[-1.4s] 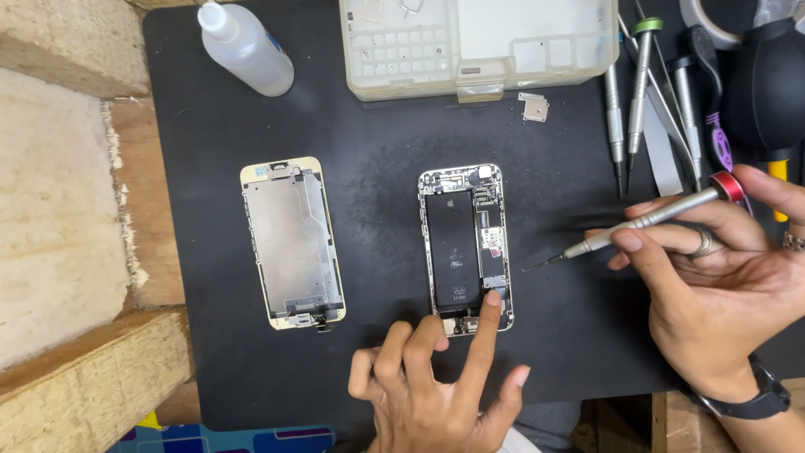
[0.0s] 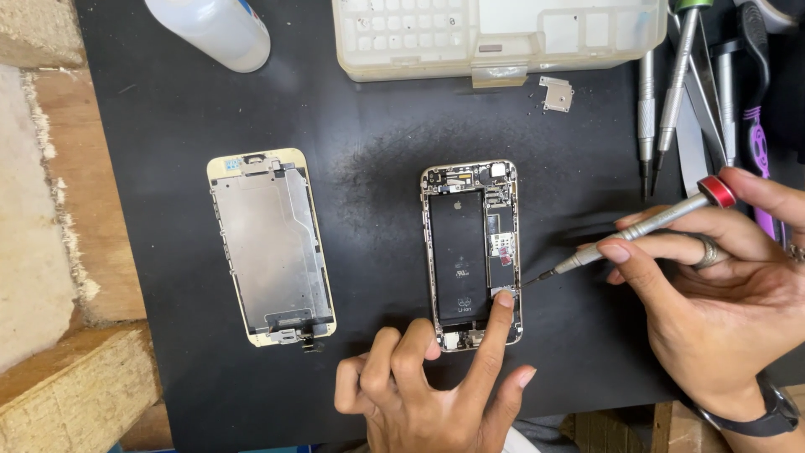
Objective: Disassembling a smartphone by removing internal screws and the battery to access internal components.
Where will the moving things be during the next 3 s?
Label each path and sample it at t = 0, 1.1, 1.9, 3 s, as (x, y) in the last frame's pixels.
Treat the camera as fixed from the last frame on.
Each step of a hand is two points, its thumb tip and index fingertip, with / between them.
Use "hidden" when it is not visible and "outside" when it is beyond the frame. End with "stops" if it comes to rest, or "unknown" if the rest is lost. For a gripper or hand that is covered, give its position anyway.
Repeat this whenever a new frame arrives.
silver precision screwdriver with red cap: (635, 232) (644, 256) (659, 320) (635, 344)
left hand: (525, 373)/(506, 298) (513, 362)/(505, 300) (508, 359)/(503, 300) (509, 353)/(504, 299)
right hand: (610, 230)/(729, 172) (608, 247)/(742, 209) (751, 318)/(638, 296) (679, 367)/(625, 327)

